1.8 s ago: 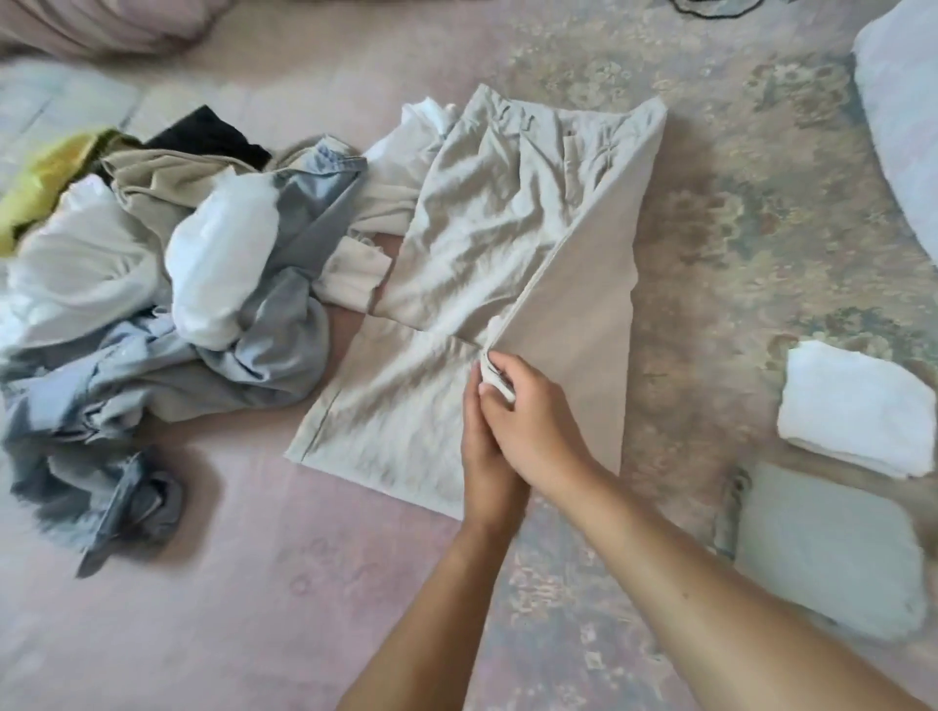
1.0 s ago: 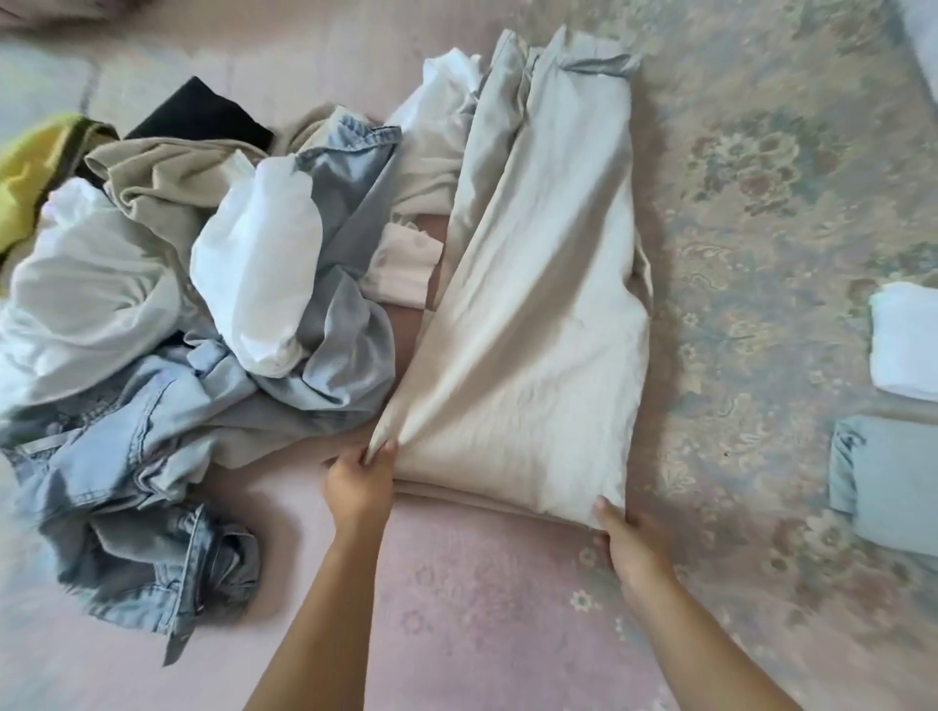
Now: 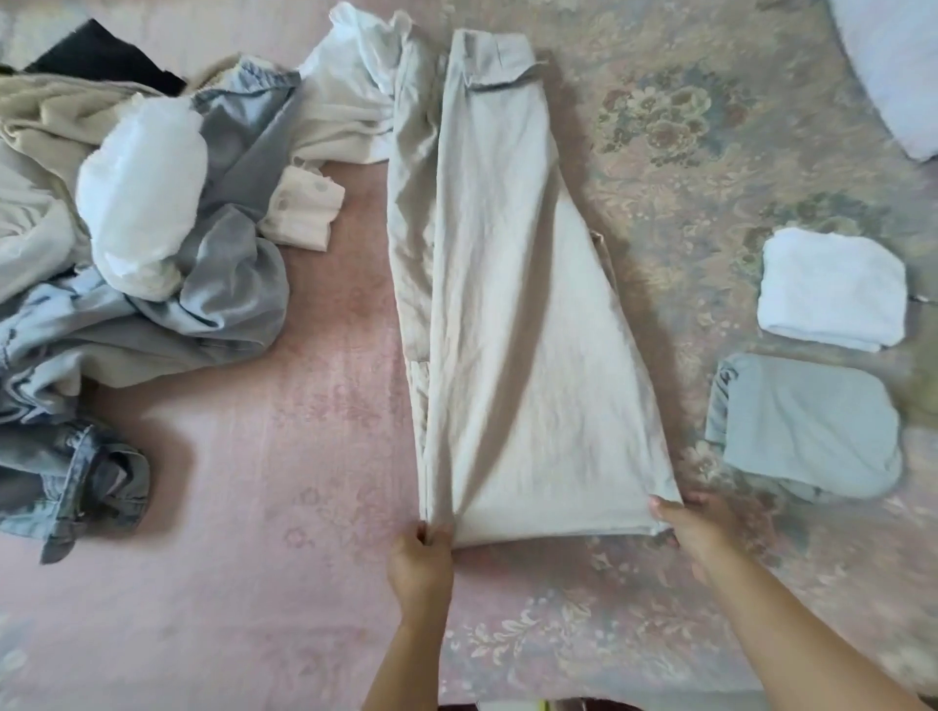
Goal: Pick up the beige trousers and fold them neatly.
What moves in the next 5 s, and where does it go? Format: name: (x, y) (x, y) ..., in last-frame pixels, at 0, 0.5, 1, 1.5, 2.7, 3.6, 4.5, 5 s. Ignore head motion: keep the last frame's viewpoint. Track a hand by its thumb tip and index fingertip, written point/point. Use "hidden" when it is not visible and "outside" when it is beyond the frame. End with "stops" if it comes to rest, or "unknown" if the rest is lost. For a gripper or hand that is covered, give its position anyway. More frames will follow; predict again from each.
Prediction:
beige trousers: (516, 315) (519, 304) (521, 285) (516, 233) (512, 293) (574, 258) hidden hidden
left hand: (439, 529)/(436, 551) (500, 447)/(489, 394) (445, 183)/(441, 179) (454, 53)/(455, 69) (522, 501)/(539, 433) (395, 430)/(498, 377) unknown
right hand: (652, 505)/(661, 510) (546, 456)/(563, 414) (425, 326)/(463, 284) (440, 312)/(464, 262) (581, 512)/(582, 448) (796, 350)/(767, 354) unknown

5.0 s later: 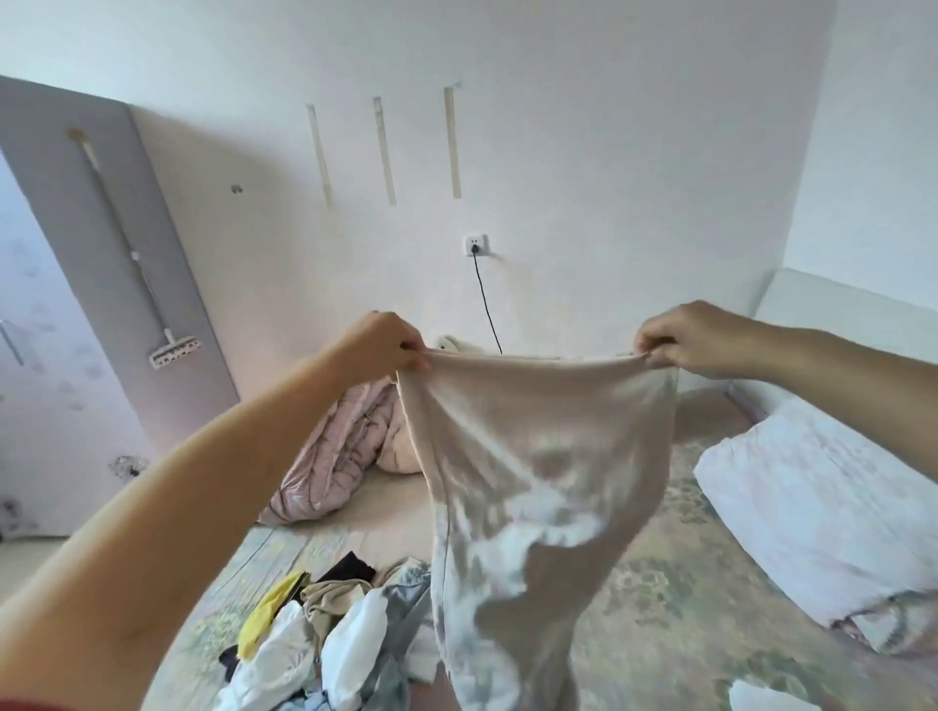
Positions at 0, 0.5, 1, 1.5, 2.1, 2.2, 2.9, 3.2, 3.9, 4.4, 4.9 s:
beige trousers: (535, 506) (555, 451) (578, 477) (571, 379) (593, 617) (602, 695) outside outside outside outside outside
left hand: (414, 360)/(412, 360) (446, 307)/(451, 305) (476, 342)/(484, 341) (480, 307)/(490, 306) (512, 668)/(516, 663) outside outside outside outside outside outside
right hand: (651, 347)/(644, 346) (707, 294)/(693, 293) (669, 343)/(658, 336) (662, 302)/(654, 296) (721, 672)/(711, 666) outside outside outside outside outside outside

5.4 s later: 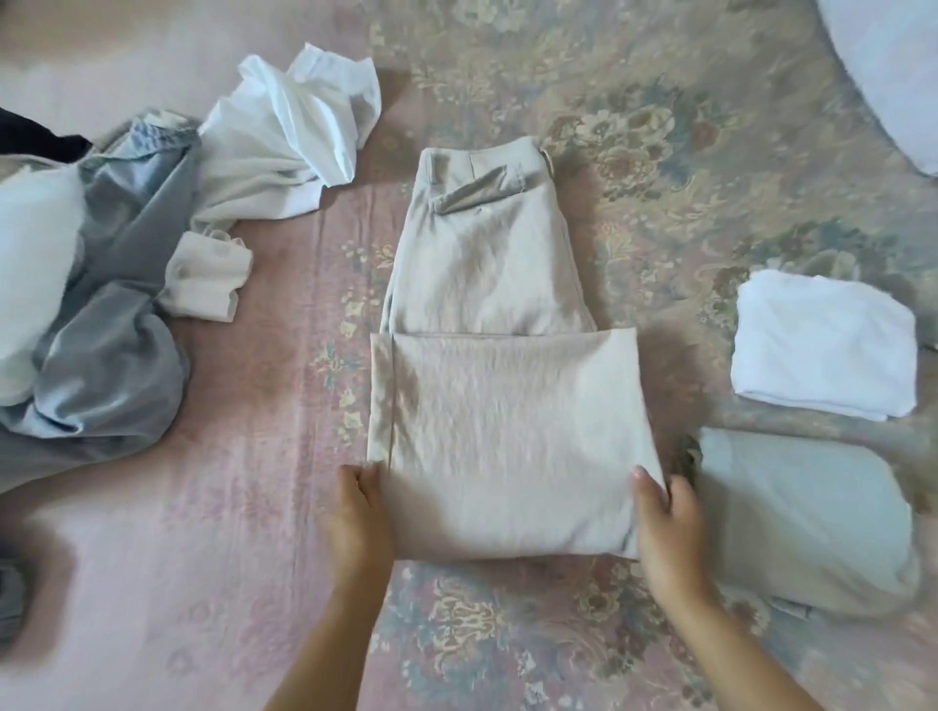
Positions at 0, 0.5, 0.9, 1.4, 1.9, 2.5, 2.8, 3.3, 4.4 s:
beige trousers: (506, 381) (506, 424) (505, 417) (505, 425) (482, 467) (484, 412) (488, 389) (484, 393) (492, 407)
left hand: (363, 467)/(372, 487) (364, 521)/(353, 531) (469, 552)/(464, 482) (399, 645)/(416, 586) (340, 419)/(359, 482) (347, 374)/(344, 371) (374, 374)/(391, 386) (360, 401)/(359, 405) (327, 508)/(330, 512)
right hand: (633, 471)/(642, 509) (641, 526)/(659, 534) (542, 504)/(555, 455) (607, 593)/(579, 548) (583, 424)/(588, 457) (589, 352)/(592, 339) (565, 348)/(582, 361) (600, 359)/(599, 379) (618, 462)/(616, 486)

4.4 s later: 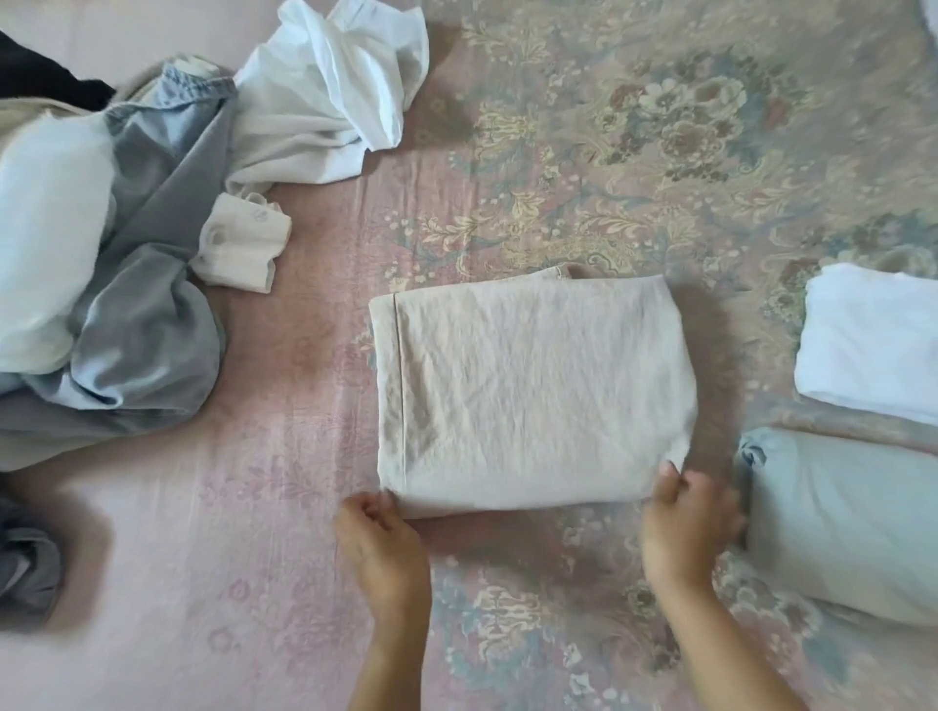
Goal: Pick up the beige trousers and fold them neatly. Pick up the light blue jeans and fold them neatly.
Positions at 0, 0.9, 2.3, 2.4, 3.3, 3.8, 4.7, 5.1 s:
beige trousers: (531, 393) (530, 401) (611, 365) stops
light blue jeans: (117, 367) (117, 367) (117, 367) (118, 398) outside hidden hidden hidden
left hand: (374, 494)/(375, 498) (484, 343)/(477, 296) outside outside unknown
right hand: (677, 460)/(670, 483) (534, 335)/(535, 287) outside outside unknown

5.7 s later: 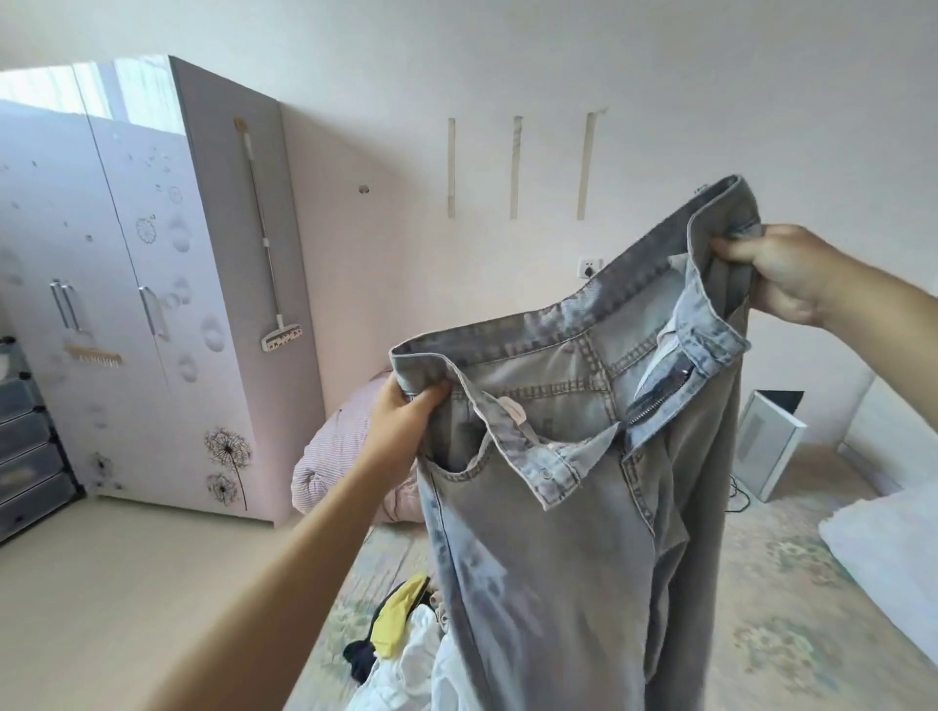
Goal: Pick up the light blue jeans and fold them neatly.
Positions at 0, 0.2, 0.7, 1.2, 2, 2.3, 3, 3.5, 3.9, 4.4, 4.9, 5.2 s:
light blue jeans: (579, 506) (589, 473) (604, 407) (605, 464) outside outside outside outside outside outside outside outside
left hand: (442, 381)/(445, 372) (435, 311)/(442, 304) (434, 121)/(428, 161) (422, 262)/(414, 289) (406, 635)/(409, 653) outside outside outside outside outside outside outside
right hand: (705, 249)/(694, 246) (754, 258)/(745, 250) (860, 88)/(856, 126) (758, 237)/(779, 246) (638, 634)/(635, 647) outside outside outside outside outside outside outside

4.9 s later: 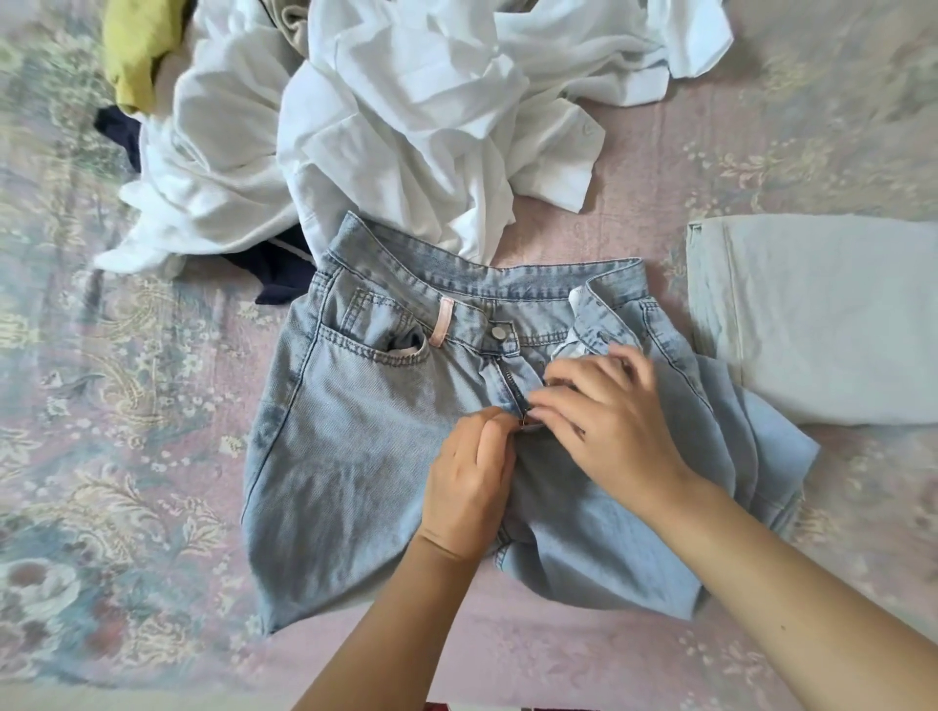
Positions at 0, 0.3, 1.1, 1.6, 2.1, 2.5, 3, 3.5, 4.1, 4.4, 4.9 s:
left hand: (502, 431)/(509, 419) (504, 439)/(501, 425) (496, 429)/(479, 424) (494, 437)/(493, 445) (488, 438)/(486, 447) (497, 448)/(492, 450) (495, 452)/(504, 433) (493, 453)/(503, 451) (511, 373)/(518, 318) (504, 354)/(498, 298) (511, 514)/(507, 484)
right hand: (541, 399)/(540, 399) (548, 424)/(543, 428) (537, 422)/(526, 418) (524, 421)/(524, 413) (517, 424)/(514, 419) (528, 426)/(523, 425) (535, 425)/(531, 439) (545, 414)/(536, 430) (534, 447)/(526, 446) (531, 437)/(518, 450) (536, 426)/(532, 443)

